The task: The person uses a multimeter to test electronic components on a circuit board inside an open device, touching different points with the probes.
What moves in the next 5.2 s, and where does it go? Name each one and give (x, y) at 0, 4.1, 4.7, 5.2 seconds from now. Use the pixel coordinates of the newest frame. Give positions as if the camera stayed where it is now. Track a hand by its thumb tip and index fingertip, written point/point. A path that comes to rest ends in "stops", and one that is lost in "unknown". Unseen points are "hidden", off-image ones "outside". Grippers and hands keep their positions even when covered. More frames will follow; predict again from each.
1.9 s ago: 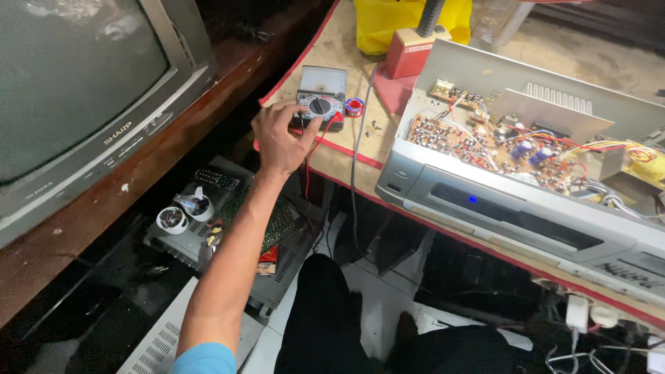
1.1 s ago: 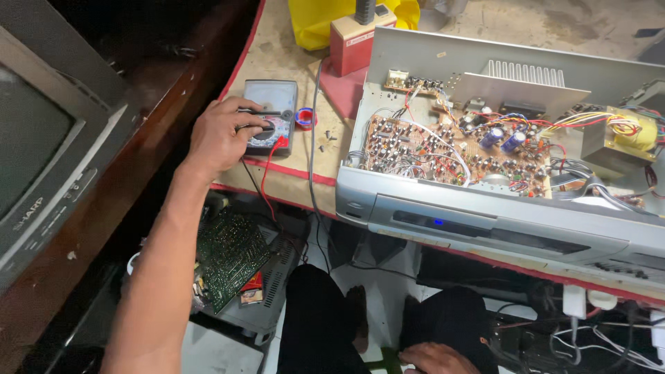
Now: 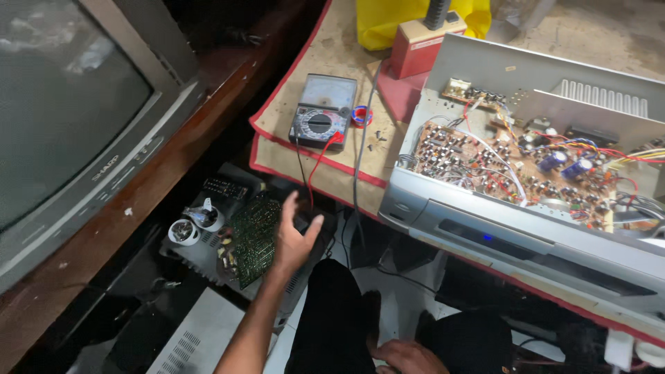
red test probe: hidden outside (536, 115) (560, 112)
black test probe: hidden (602, 205) (466, 96) (377, 102)
left hand: (319, 218)/(294, 192) (532, 203)/(560, 138) (463, 110)/(464, 97) (387, 109)/(388, 101)
right hand: (377, 369)/(369, 352) (653, 226)/(612, 169) (509, 126)/(525, 102) (541, 117)/(557, 103)

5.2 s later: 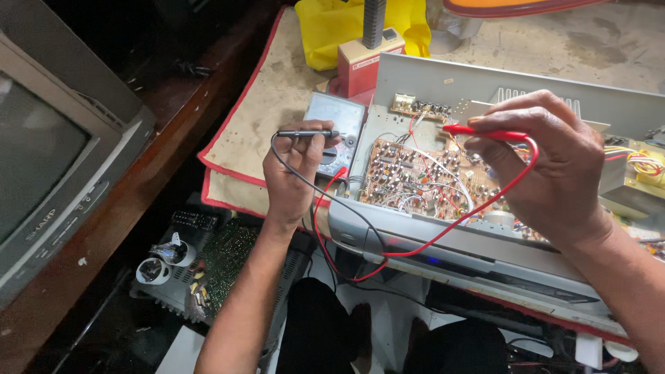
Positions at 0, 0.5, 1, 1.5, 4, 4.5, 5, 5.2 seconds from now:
red test probe: (480, 132) (455, 169) (485, 217) (437, 259) hidden hidden (554, 177) (562, 182)
black test probe: (309, 133) (338, 164) (361, 287) (316, 317) (306, 202) (304, 200) (315, 203) (321, 199)
left hand: (320, 138)/(319, 131) (348, 152)/(352, 140) (377, 267)/(387, 253) (330, 347)/(339, 321) (314, 199)/(308, 197) (314, 194)/(310, 197) (313, 220)/(319, 199) (311, 253)/(318, 198)
right hand: (464, 137)/(476, 123) (444, 164)/(443, 154) (447, 207)/(442, 198) (449, 261)/(440, 245) unknown

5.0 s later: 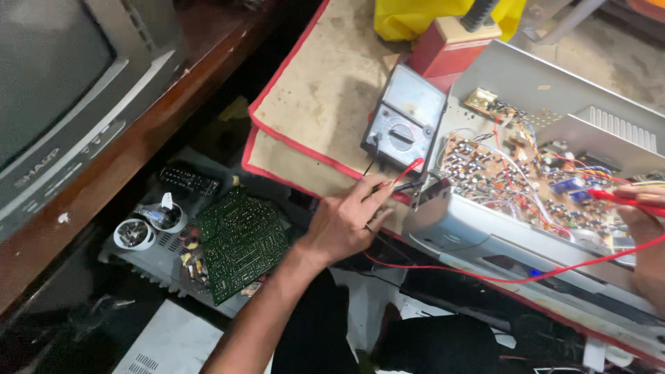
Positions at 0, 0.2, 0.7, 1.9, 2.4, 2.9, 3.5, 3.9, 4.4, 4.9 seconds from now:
red test probe: (621, 199) (627, 206) (608, 141) (583, 132) (579, 120) (569, 122) (578, 152) (568, 163) (559, 165) (553, 167)
black test probe: (393, 189) (408, 187) (416, 189) (393, 192) (388, 192) (391, 193) (381, 194) stops
left hand: (392, 209)/(394, 186) (395, 246)/(397, 185) (400, 192)/(398, 192) (378, 197)/(375, 103) (373, 198)/(372, 109) (376, 201)/(378, 102) (368, 201)/(375, 103) stops
right hand: (631, 200)/(636, 200) (628, 211)/(648, 208) (600, 154)/(602, 142) (585, 136)/(582, 131) (603, 120)/(585, 120) (578, 126)/(576, 123) (596, 128)/(577, 145) (578, 139)/(573, 158) (562, 148)/(559, 157) (556, 151)/(557, 160)

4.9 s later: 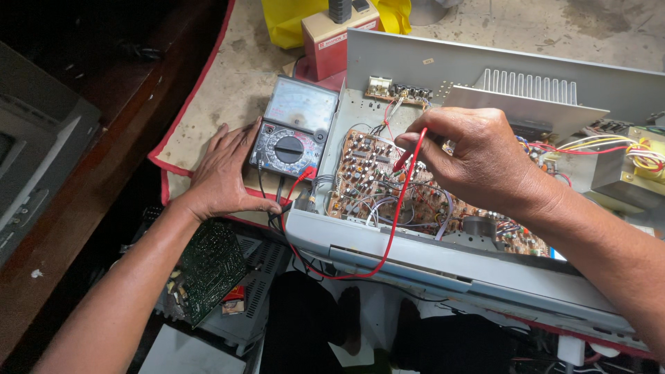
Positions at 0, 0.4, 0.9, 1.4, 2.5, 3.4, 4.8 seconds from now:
red test probe: (405, 156) (405, 156) (406, 156) (405, 156) (405, 157) (418, 107) (398, 125)
right hand: (402, 139)/(410, 147) (401, 138)/(408, 149) (403, 137)/(406, 149) (402, 139)/(409, 150) (401, 140)/(411, 151) (430, 96)/(428, 100) (405, 126)/(403, 121)

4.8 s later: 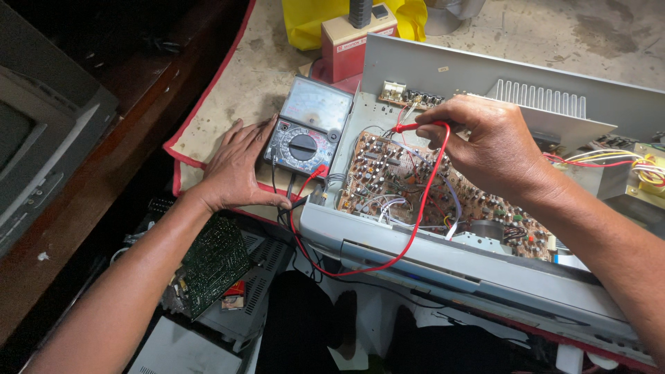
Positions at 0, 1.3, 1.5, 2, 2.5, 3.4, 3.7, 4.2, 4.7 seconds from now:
red test probe: (414, 127) (413, 127) (414, 126) (412, 121) (413, 121) (409, 124) (410, 124) (432, 112) (473, 88)
left hand: (289, 210)/(275, 116) (288, 210)/(275, 116) (289, 210)/(275, 116) (289, 210)/(274, 116) (289, 209)/(275, 116) (289, 210)/(275, 117) (289, 209)/(275, 117) (288, 209)/(276, 118) (272, 199)/(268, 116)
right hand: (421, 129)/(419, 124) (421, 130)/(418, 125) (423, 128)/(418, 123) (422, 124)/(419, 121) (424, 121)/(420, 116) (424, 124)/(418, 117) (423, 124)/(418, 118) (441, 99)/(451, 108) (469, 92)/(482, 96)

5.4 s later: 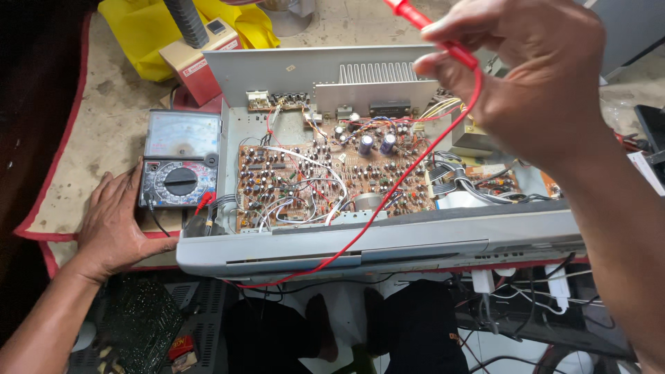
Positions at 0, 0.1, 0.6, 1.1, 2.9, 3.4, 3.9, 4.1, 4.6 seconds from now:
red test probe: (431, 29) (477, 23) (428, 98) (193, 172) hidden (544, 106) (457, 110) (455, 110) (446, 133)
black test probe: hidden hidden hidden (212, 228) (210, 225) (200, 241) hidden hidden hidden
left hand: (179, 243)/(140, 162) (180, 243)/(141, 161) (196, 244)/(150, 158) (196, 248)/(144, 157) (197, 244)/(142, 159) (193, 251)/(143, 160) stops
right hand: (409, 62)/(432, 31) (454, 35)/(480, 19) (415, 106)/(421, 96) (193, 175)/(199, 168) unknown

